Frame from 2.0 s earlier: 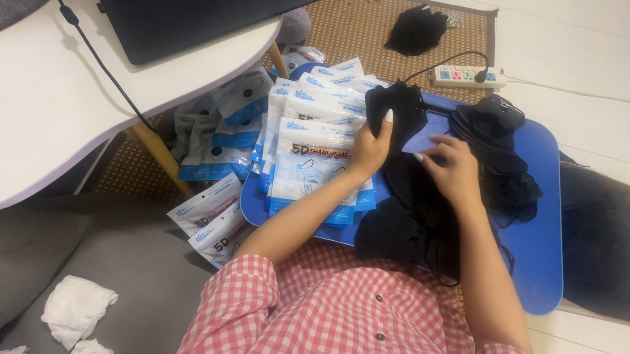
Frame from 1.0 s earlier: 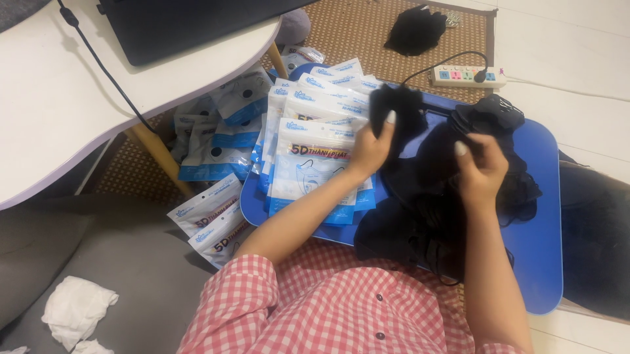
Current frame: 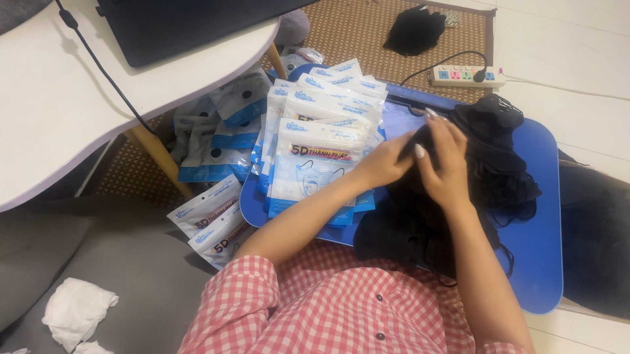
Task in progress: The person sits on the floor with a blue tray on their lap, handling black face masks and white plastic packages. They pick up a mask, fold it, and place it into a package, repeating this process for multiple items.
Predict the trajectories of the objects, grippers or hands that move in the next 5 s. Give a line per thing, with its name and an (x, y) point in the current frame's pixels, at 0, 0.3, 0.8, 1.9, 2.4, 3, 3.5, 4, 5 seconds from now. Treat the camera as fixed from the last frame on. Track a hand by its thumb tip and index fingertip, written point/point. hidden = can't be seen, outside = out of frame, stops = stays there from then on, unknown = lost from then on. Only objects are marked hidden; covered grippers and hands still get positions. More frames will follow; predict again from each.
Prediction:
stack of black face masks: (421, 146) (392, 118) (393, 116) (390, 113) (416, 143) (426, 141) (396, 118) stops
black face mask: hidden (405, 182) (408, 181) (453, 155) (428, 157) hidden hidden hidden hidden
black face mask: hidden hidden hidden hidden hidden hidden (412, 198) (414, 195) (454, 133)
left hand: (421, 153)/(428, 136) (384, 113)/(389, 112) (385, 111)/(390, 120) (384, 116)/(389, 129) (414, 131)/(414, 152) (423, 147)/(424, 136) (387, 116)/(391, 110) (389, 112)/(390, 115) (393, 119)/(392, 105)
right hand: (419, 147)/(426, 119) (410, 161)/(417, 150) (406, 173)/(413, 149) (484, 133)/(484, 136) (443, 135)/(458, 131) (438, 137)/(460, 117) (410, 165)/(418, 149) (401, 189)/(401, 175) (495, 135)/(493, 122)

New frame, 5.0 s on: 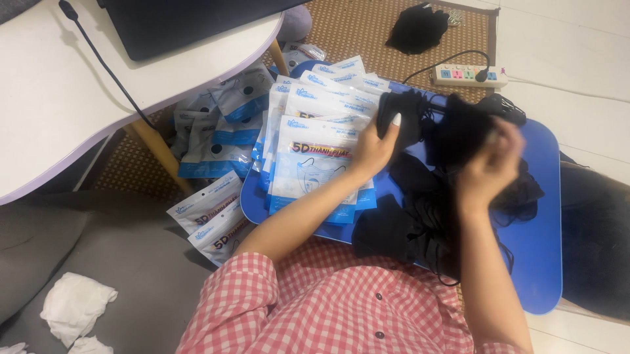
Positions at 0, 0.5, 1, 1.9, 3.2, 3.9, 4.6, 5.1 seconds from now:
stack of black face masks: (402, 118) (406, 128) (409, 122) (401, 110) (404, 116) (411, 123) (406, 115) (393, 108)
black face mask: (459, 133) (415, 139) hidden hidden hidden hidden hidden hidden
black face mask: (413, 177) hidden hidden (413, 178) (454, 142) (423, 133) hidden hidden
left hand: (397, 118)/(396, 104) (408, 124)/(413, 126) (430, 127)/(424, 122) (396, 114)/(392, 104) (400, 114)/(396, 111) (417, 127)/(416, 127) (401, 118)/(400, 107) (389, 105)/(386, 106)
right hand: (500, 136)/(498, 123) (406, 159)/(416, 119) (409, 154)/(415, 124) (410, 163)/(421, 159) (481, 134)/(489, 115) (414, 153)/(417, 124) (435, 141)/(466, 125) (385, 212)/(377, 186)

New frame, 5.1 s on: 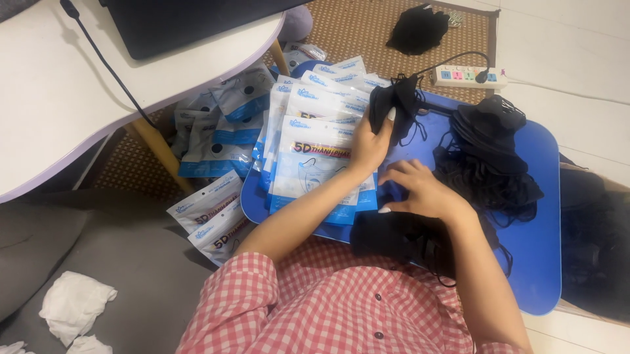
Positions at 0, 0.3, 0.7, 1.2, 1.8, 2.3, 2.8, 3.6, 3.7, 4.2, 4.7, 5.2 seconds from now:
stack of black face masks: (396, 108) (397, 108) (396, 108) (393, 106) (414, 120) (416, 118) (419, 136) (423, 143) (424, 141) (426, 142) (426, 138) (423, 145)
black face mask: (382, 228) (385, 216) (390, 201) (418, 161) (407, 138) hidden hidden hidden hidden hidden hidden hidden
left hand: (392, 105)/(389, 106) (394, 106)/(391, 104) (395, 106)/(392, 104) (391, 104)/(386, 105) (397, 106)/(400, 109) (395, 97)/(396, 101) (402, 110)/(409, 94) (395, 102)/(399, 124) (396, 104)/(410, 109) (411, 122)/(420, 96) (413, 121)/(423, 97) (401, 105)/(419, 112)
right hand: (386, 212)/(378, 185) (387, 199)/(385, 185) (386, 198)/(391, 173) (441, 148)/(447, 139) (411, 155)/(400, 137) (425, 144)/(420, 158) (411, 159)/(407, 160) (414, 166)/(406, 164) (416, 162)/(408, 162) (408, 165)/(404, 166) (419, 150)/(409, 158) (416, 153)/(412, 154)

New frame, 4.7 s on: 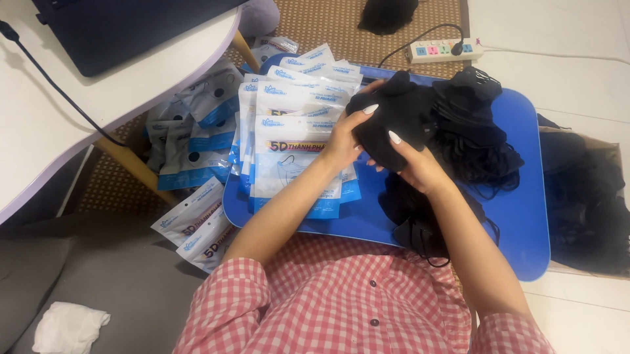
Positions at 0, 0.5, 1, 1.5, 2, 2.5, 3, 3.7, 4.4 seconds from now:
stack of black face masks: (392, 122) (391, 129) (399, 126) (395, 134) (388, 122) (388, 135) (388, 134) (390, 114) (420, 105)
left hand: (375, 106)/(382, 80) (362, 91)/(381, 96) (376, 100)/(381, 98) (380, 105)/(382, 105) (364, 101)/(375, 85) (369, 106)/(381, 90) (367, 99)/(370, 97) (383, 104)/(384, 112) (302, 145)/(304, 121)
right hand: (387, 135)/(379, 143) (385, 138)/(383, 139) (389, 148)/(394, 123) (387, 158)/(391, 130) (415, 126)/(387, 129) (344, 164)/(370, 167) (369, 165)/(364, 154) (389, 139)/(414, 95) (413, 123)/(410, 117)

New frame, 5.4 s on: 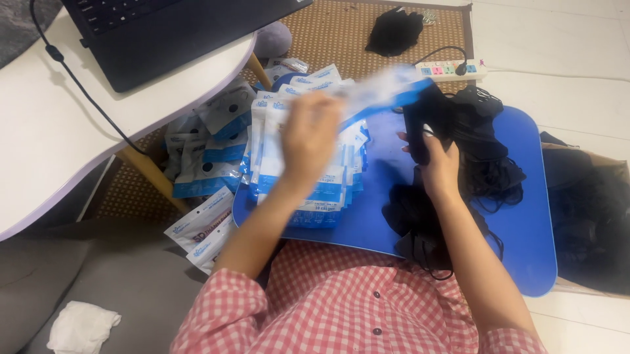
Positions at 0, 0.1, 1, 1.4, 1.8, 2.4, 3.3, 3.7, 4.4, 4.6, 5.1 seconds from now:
stack of black face masks: (427, 123) (424, 146) hidden hidden hidden hidden hidden hidden (429, 154) (428, 157) (433, 137)
white and blue plastic mask package: (374, 94) (418, 96) (419, 156) (420, 173) (423, 162) (414, 169) (424, 171) (437, 144) (435, 105) (433, 105) (427, 108)
white and blue plastic mask package: (379, 90) (418, 81) (434, 106) (405, 108) (404, 103) (394, 82) (317, 157) stops
left hand: (340, 106)/(341, 109) (387, 122)/(386, 124) (411, 147)/(424, 136) (405, 148)/(406, 148) (402, 140)/(403, 138) (366, 112)/(370, 109) (394, 221)/(418, 188) (421, 181)/(440, 167) (411, 152)/(428, 136) (405, 150)/(426, 135) (411, 148)/(417, 145)
right hand: (426, 131)/(418, 127) (411, 161)/(422, 130) (430, 197)/(443, 173) (437, 209)/(449, 186) (445, 215)/(454, 193) (441, 195)/(445, 176) (451, 195)/(445, 180) (442, 129)/(429, 122) (443, 122)/(423, 121) (442, 122)/(428, 124) (429, 124)/(420, 121)

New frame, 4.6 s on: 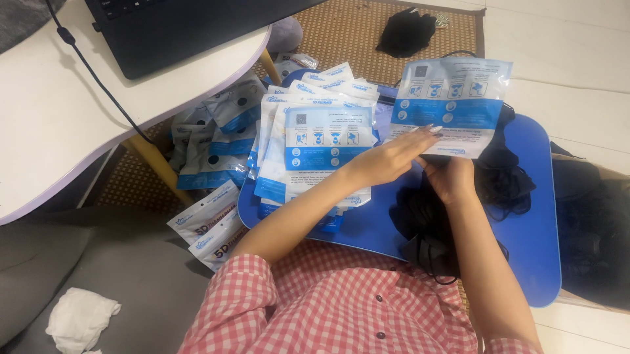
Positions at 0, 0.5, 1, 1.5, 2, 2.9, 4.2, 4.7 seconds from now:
stack of black face masks: (438, 160) (445, 140) (452, 117) (449, 117) (440, 122) (393, 193) hidden hidden
white and blue plastic mask package: (450, 108) (444, 111) (412, 64) (422, 94) (423, 90) (406, 79) (430, 118) (440, 106)
left hand: (417, 152)/(440, 138) (423, 150)/(430, 147) (370, 108)/(369, 103) (395, 119)/(409, 112) (407, 129)/(412, 110) (390, 120)/(396, 121) (436, 171)/(445, 164) (417, 135)/(444, 125)
right hand: (456, 126)/(440, 127) (442, 127)/(432, 123) (457, 130)/(449, 126) (451, 136)/(452, 126) (441, 144)/(445, 128) (394, 219)/(393, 181) (434, 154)/(434, 142) (454, 157)/(459, 137)

